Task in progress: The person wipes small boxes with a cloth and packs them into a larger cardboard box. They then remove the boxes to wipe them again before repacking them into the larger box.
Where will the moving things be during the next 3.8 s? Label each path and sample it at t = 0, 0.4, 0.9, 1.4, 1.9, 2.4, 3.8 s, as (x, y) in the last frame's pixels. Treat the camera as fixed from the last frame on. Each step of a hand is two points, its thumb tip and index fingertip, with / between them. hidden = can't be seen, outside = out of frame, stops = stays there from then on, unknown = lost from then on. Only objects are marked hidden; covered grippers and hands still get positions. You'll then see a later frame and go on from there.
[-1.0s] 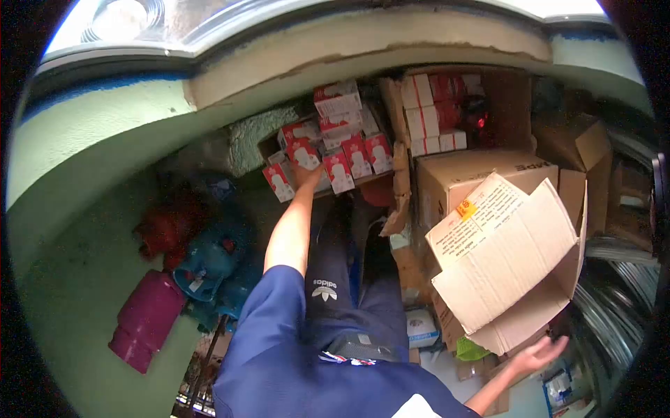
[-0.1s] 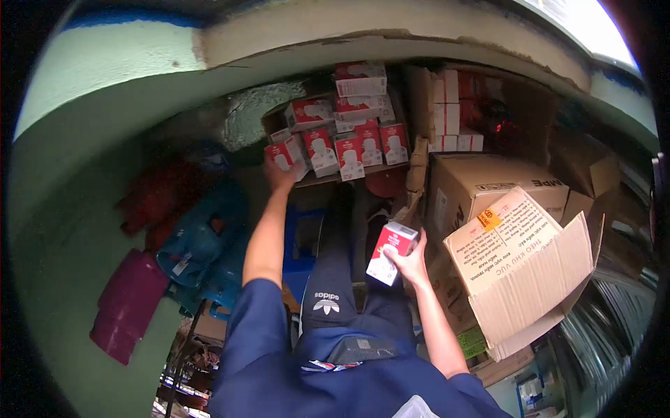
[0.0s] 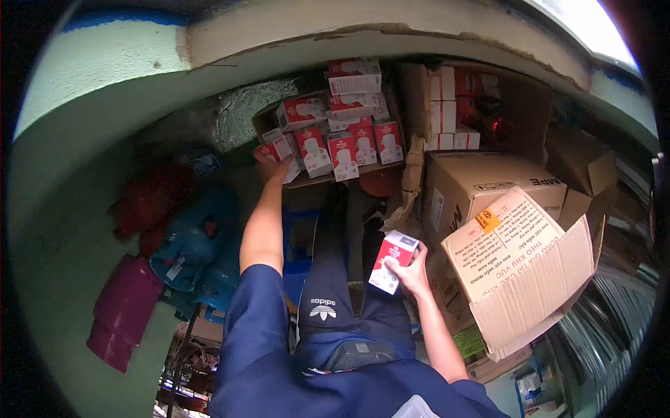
small red and white light bulb box: (394, 261) (387, 266) (434, 380) (543, 350) (529, 341) (538, 337) (503, 316)
small red and white light bulb box: (278, 158) (315, 190) (445, 377) (474, 413) outside outside (450, 412)
left hand: (287, 153)/(259, 145) (313, 195)/(296, 176) (429, 398)/(435, 377) outside outside outside outside
right hand: (386, 261)/(416, 240) (384, 268)/(401, 238) (422, 397)/(451, 361) (526, 355)/(554, 348) (517, 342)/(551, 339) (535, 345)/(559, 329) (510, 308)/(508, 299)

